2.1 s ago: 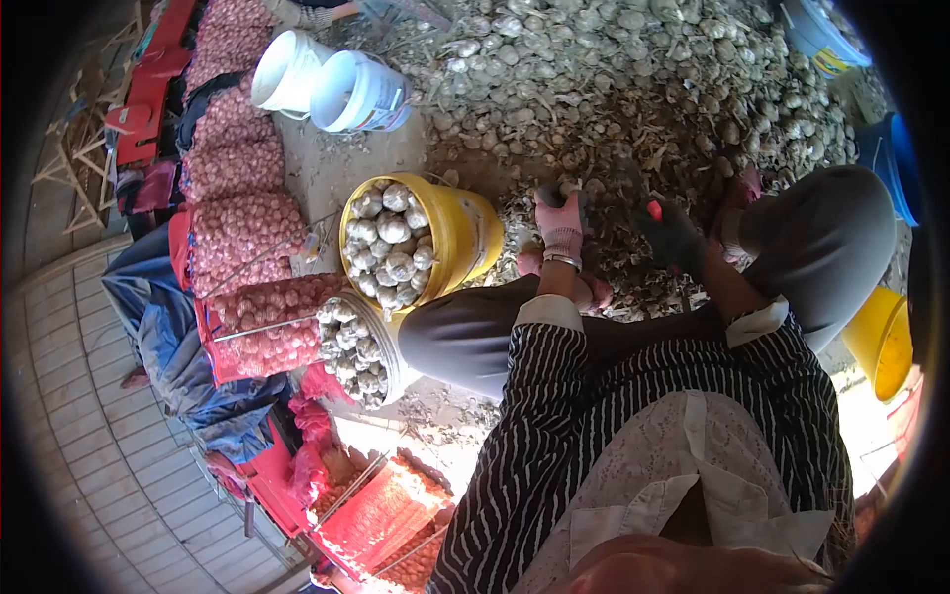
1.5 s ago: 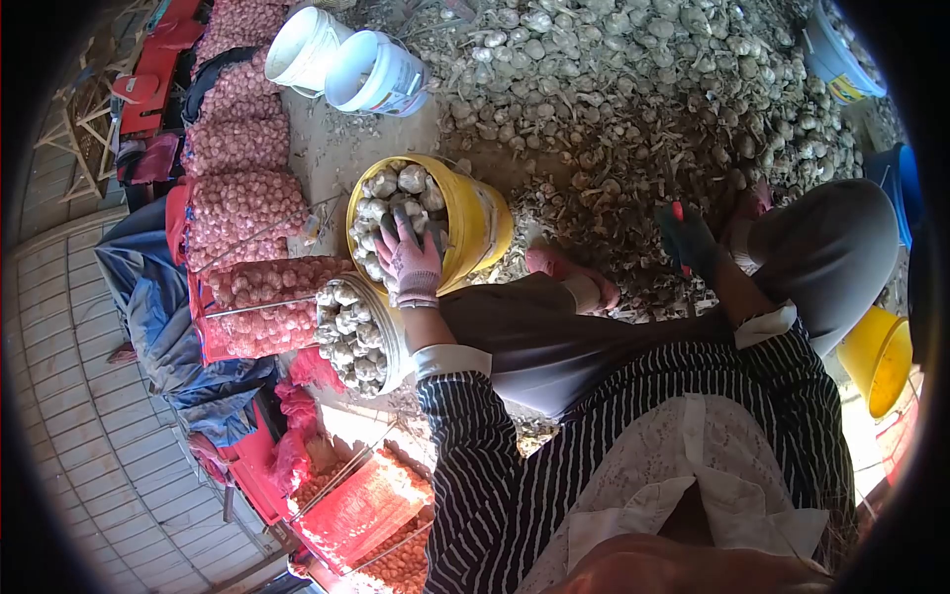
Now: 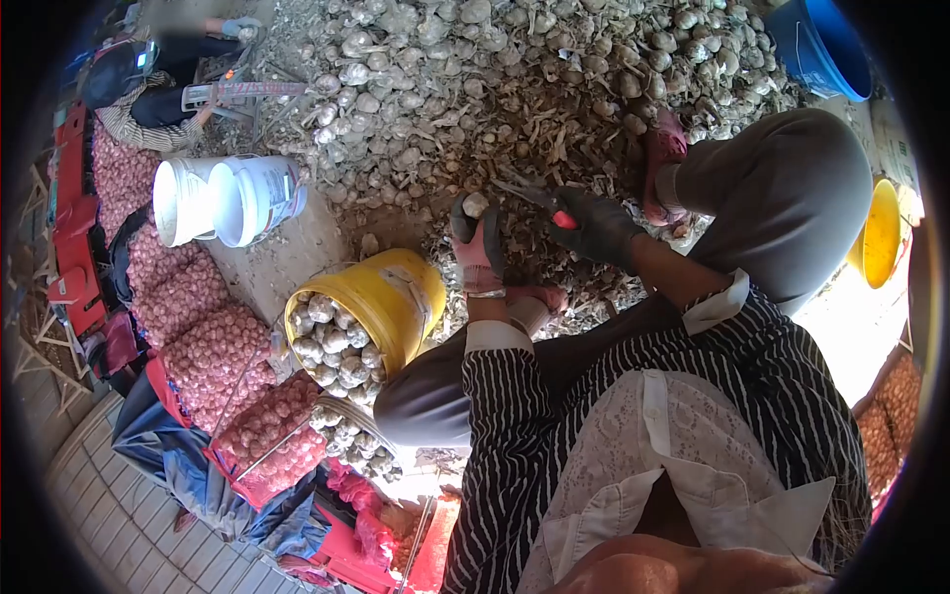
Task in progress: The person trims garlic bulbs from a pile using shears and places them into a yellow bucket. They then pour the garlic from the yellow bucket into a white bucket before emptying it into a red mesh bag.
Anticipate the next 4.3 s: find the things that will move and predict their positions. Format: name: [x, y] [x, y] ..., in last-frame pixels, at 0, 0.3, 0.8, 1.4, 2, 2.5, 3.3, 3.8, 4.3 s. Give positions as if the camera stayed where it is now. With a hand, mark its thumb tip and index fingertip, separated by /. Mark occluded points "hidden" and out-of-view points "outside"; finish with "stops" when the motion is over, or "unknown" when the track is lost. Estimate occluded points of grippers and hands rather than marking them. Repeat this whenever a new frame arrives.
red and blue handled shears: [546, 203] [546, 219] [542, 240] [568, 194] [568, 176] [593, 170] [559, 199] [613, 270] [864, 331]
small wooden stool: hidden hidden hidden [620, 288] [620, 288] [620, 288] [638, 266] hidden hidden
garlic bulb with stem: [475, 205] [443, 245] [506, 260] [312, 381] hidden hidden hidden hidden hidden
left hand: [486, 212]/[473, 198] [440, 267]/[441, 247] [514, 261]/[512, 244] [305, 370]/[300, 363] [411, 241]/[393, 213] [513, 192]/[489, 164] [648, 312]/[648, 296] [674, 338]/[670, 319] [572, 278]/[555, 269]
right hand: [555, 230]/[560, 197] [556, 264]/[558, 233] [558, 293]/[555, 251] [548, 232]/[537, 245] [551, 182]/[541, 193] [570, 173]/[571, 185] [533, 201]/[539, 204] [594, 277]/[595, 280] [853, 488]/[855, 449]

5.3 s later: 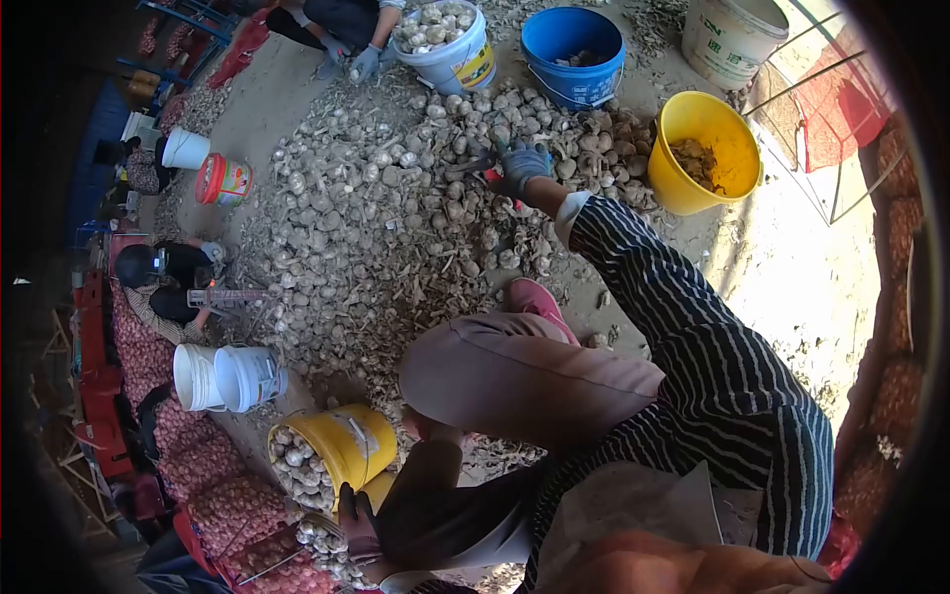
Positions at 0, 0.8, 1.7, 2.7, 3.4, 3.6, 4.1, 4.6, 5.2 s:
small yellow bucket: [704, 153] [698, 182] [648, 214] [625, 208] stops
left hand: [360, 495]/[346, 485] [374, 499]/[360, 487] [345, 512]/[343, 488] [445, 382]/[434, 360] [446, 378]/[441, 361] [423, 401]/[410, 389] [412, 393]/[399, 384] [436, 396]/[421, 385] [405, 374]/[399, 363]
right hand: [502, 186]/[507, 154] [656, 201]/[658, 194] [534, 208]/[542, 194] [458, 346]/[451, 331] [482, 355]/[480, 343] [449, 352]/[453, 342] [461, 365]/[458, 358] [441, 366]/[437, 359] [446, 378]/[440, 367]

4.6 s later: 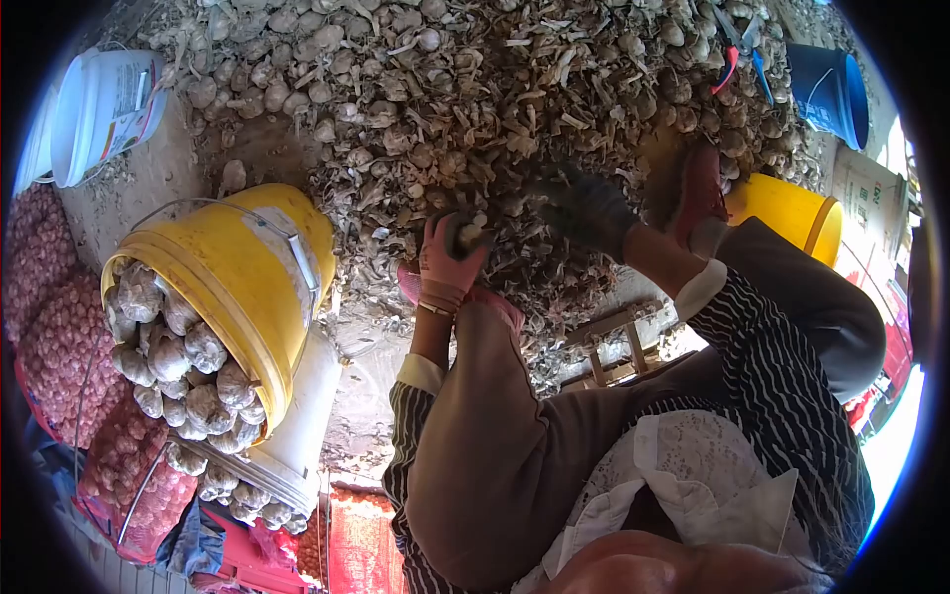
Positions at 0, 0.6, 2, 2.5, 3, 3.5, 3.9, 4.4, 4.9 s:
handful of garlic bulbs: [469, 235] hidden [345, 257] [382, 259] hidden hidden hidden hidden hidden
left hand: [483, 243]/[462, 211] [456, 183]/[448, 154] [336, 260]/[342, 236] [377, 258]/[387, 238] unknown
right hand: [551, 212]/[540, 193] [514, 221]/[504, 194] [432, 216]/[406, 200] [450, 212]/[424, 182] unknown

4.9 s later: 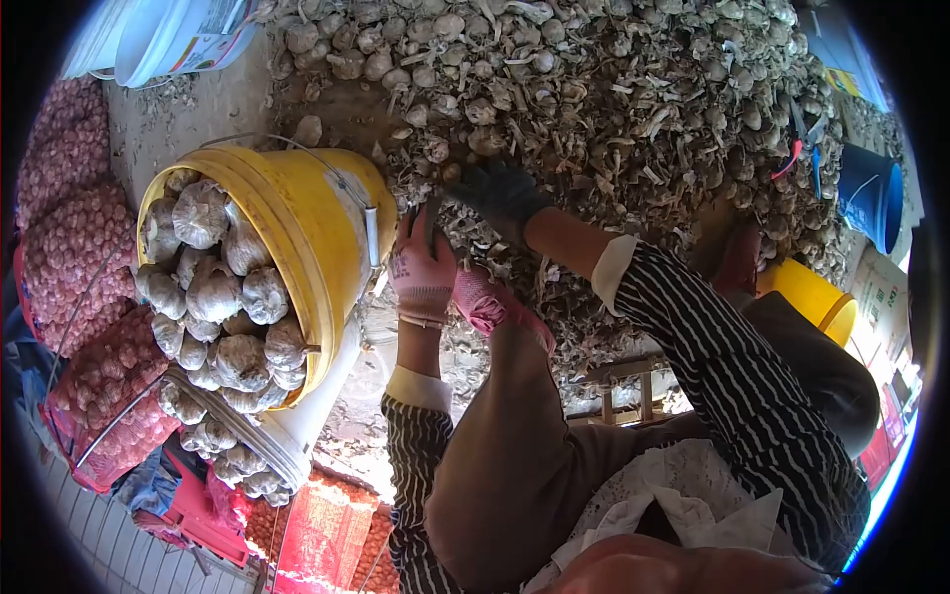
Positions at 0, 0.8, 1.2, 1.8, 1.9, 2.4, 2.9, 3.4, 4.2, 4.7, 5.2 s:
handful of garlic bulbs: hidden hidden [425, 154] [396, 135] [393, 135] [393, 143] [426, 191] hidden hidden hidden hidden
left hand: [438, 233]/[426, 208] [457, 171]/[441, 138] [448, 180]/[432, 153] [408, 144]/[383, 128] [406, 142]/[381, 128] [402, 147]/[384, 135] [426, 200]/[427, 202] unknown
right hand: [490, 202]/[453, 178] [519, 200]/[494, 178] [457, 133]/[432, 124] [438, 119]/[396, 85] [439, 131]/[397, 104] [435, 133]/[406, 122] [435, 183]/[435, 157] unknown

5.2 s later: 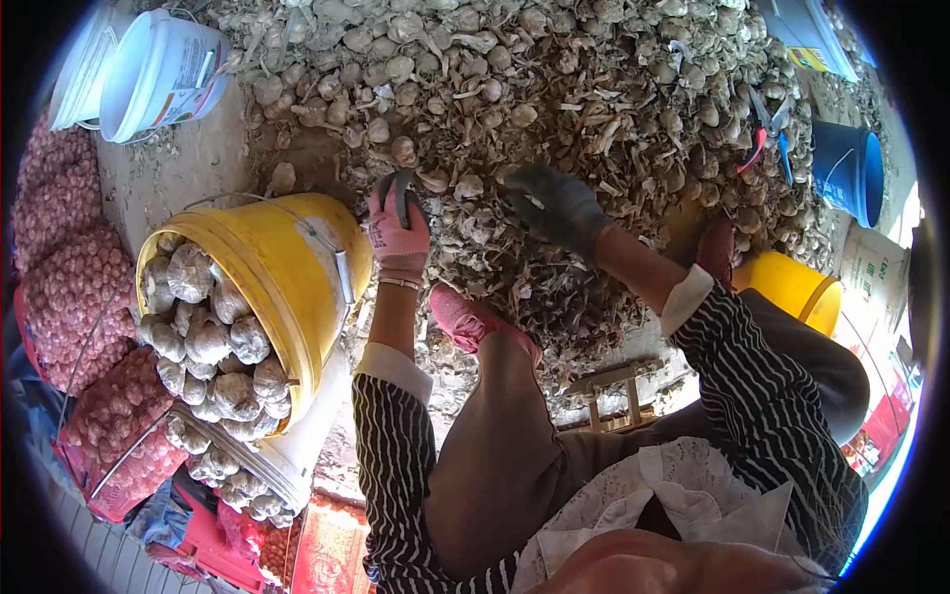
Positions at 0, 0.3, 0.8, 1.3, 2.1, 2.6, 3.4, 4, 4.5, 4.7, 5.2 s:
handful of garlic bulbs: hidden hidden hidden [458, 233] [422, 156] hidden hidden [519, 151] [748, 240] hidden hidden
handful of garlic bulbs: hidden hidden hidden hidden hidden [493, 62] [531, 108] [552, 137] [818, 238] hidden hidden
left hand: [409, 204]/[394, 174] [444, 200]/[427, 167] [502, 248]/[489, 219] [465, 240]/[450, 214] [440, 174]/[420, 148] [463, 139]/[444, 115] [538, 175]/[516, 137] [529, 174]/[506, 135] [789, 197]/[777, 155] unknown
right hand: [517, 208]/[506, 183] [506, 181]/[488, 159] [469, 180]/[456, 154] [572, 252]/[554, 236] [504, 110]/[491, 94] [483, 84]/[479, 68] [558, 138]/[534, 114] [552, 153]/[541, 131] [822, 221]/[833, 167] unknown

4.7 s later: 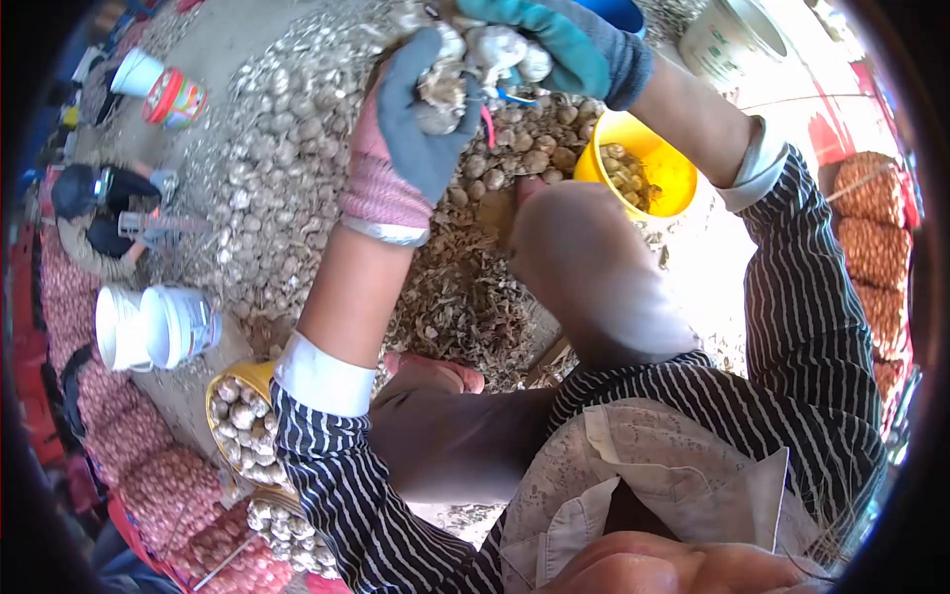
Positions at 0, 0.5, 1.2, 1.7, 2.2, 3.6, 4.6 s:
left hand: [424, 48]/[437, 44] [548, 84]/[544, 74] [392, 269]/[376, 240] [465, 344]/[461, 320] [435, 312]/[435, 304] [380, 280]/[363, 262] [382, 276]/[377, 268]
right hand: [505, 56]/[462, 14] [647, 129]/[642, 112] [451, 267]/[443, 240] [421, 227]/[418, 202] [418, 266]/[408, 254] [380, 237]/[369, 232] [401, 224]/[392, 220]

